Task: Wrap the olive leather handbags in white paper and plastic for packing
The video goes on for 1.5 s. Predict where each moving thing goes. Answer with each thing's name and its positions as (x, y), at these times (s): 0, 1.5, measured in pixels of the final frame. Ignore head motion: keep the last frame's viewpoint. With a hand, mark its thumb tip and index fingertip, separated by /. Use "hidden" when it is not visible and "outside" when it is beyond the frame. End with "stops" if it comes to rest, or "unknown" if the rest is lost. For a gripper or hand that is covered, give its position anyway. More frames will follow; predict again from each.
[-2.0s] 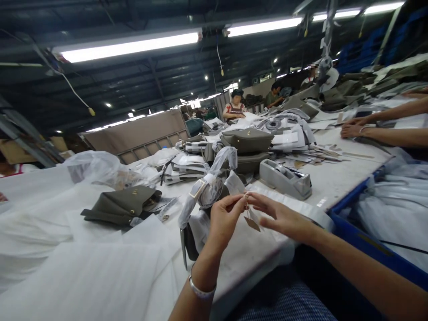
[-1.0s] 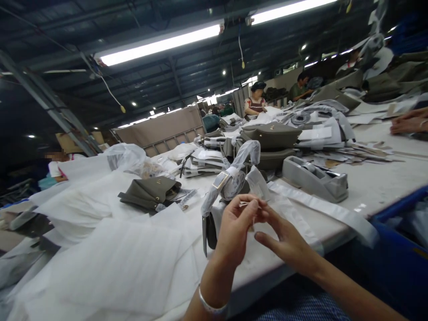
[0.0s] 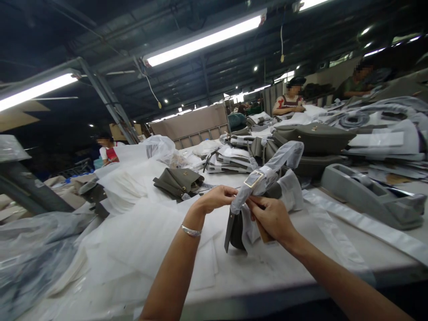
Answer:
wrapped olive handbag: (261, 207) (253, 210)
brown hang tag with string: (265, 232) (227, 201)
left hand: (246, 204)/(245, 202) (220, 196)/(226, 191)
right hand: (246, 199)/(242, 199) (234, 200)/(232, 198)

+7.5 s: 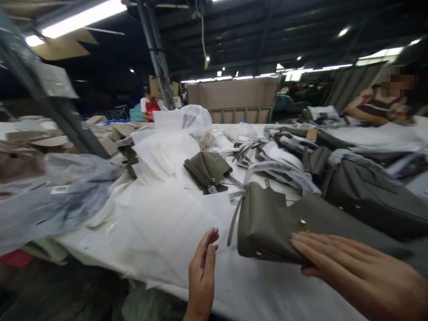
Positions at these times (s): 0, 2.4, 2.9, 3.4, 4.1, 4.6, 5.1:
olive leather handbag: (301, 227) hidden hidden (190, 223) (170, 241) stops
olive leather handbag: (371, 196) (371, 196) (371, 196) (371, 196) (371, 196) (388, 194) (426, 182)
left hand: (210, 246)/(213, 231) (240, 262)/(238, 238) (197, 251)/(193, 232) (185, 271)/(192, 260) (218, 282)/(228, 274) (337, 210)/(335, 203) (362, 177)/(332, 170)

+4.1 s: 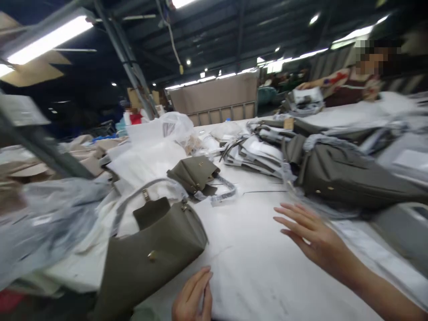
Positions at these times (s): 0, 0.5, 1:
olive leather handbag: (348, 178) (348, 174) (361, 162)
left hand: (203, 286)/(212, 276) (301, 197)/(301, 190) (322, 161)/(301, 158)
right hand: (287, 228)/(274, 219) (401, 167)/(413, 171) (420, 150)/(401, 158)

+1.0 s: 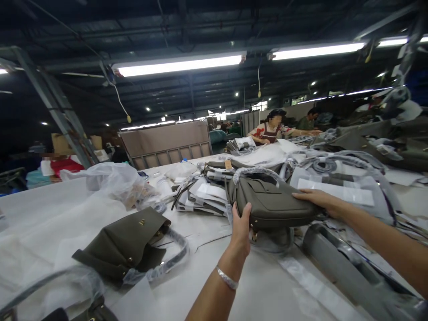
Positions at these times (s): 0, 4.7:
olive leather handbag: (273, 202) outside
olive leather handbag: (273, 239) outside
right hand: (300, 187)/(296, 192) outside/(280, 306)

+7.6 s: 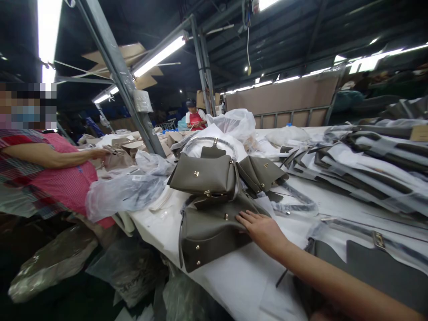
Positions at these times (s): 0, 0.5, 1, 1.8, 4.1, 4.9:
olive leather handbag: (215, 230) (221, 202) (228, 218) (242, 240) stops
olive leather handbag: hidden hidden (366, 300) outside outside outside
white wrapping sheet: hidden hidden hidden hidden (266, 274) (320, 214)
right hand: (245, 227)/(235, 219) (243, 199)/(243, 196) (263, 219)/(248, 201) outside (267, 239)/(264, 244) (384, 191)/(374, 199)

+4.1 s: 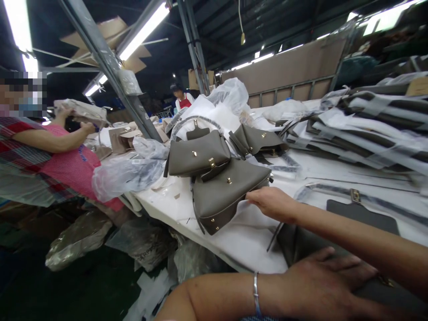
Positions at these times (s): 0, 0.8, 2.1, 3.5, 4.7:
olive leather handbag: (354, 254) (383, 271) (379, 300) (396, 292) (366, 282)
white wrapping sheet: (251, 223) (298, 167) (377, 256) (365, 231) (365, 257)
left hand: outside/(416, 317) outside outside/(412, 320) outside/(425, 317) outside/(418, 308)
right hand: (252, 196)/(250, 202) (352, 134)/(346, 146) outside/(392, 273) (386, 252)/(401, 268) outside/(385, 279)

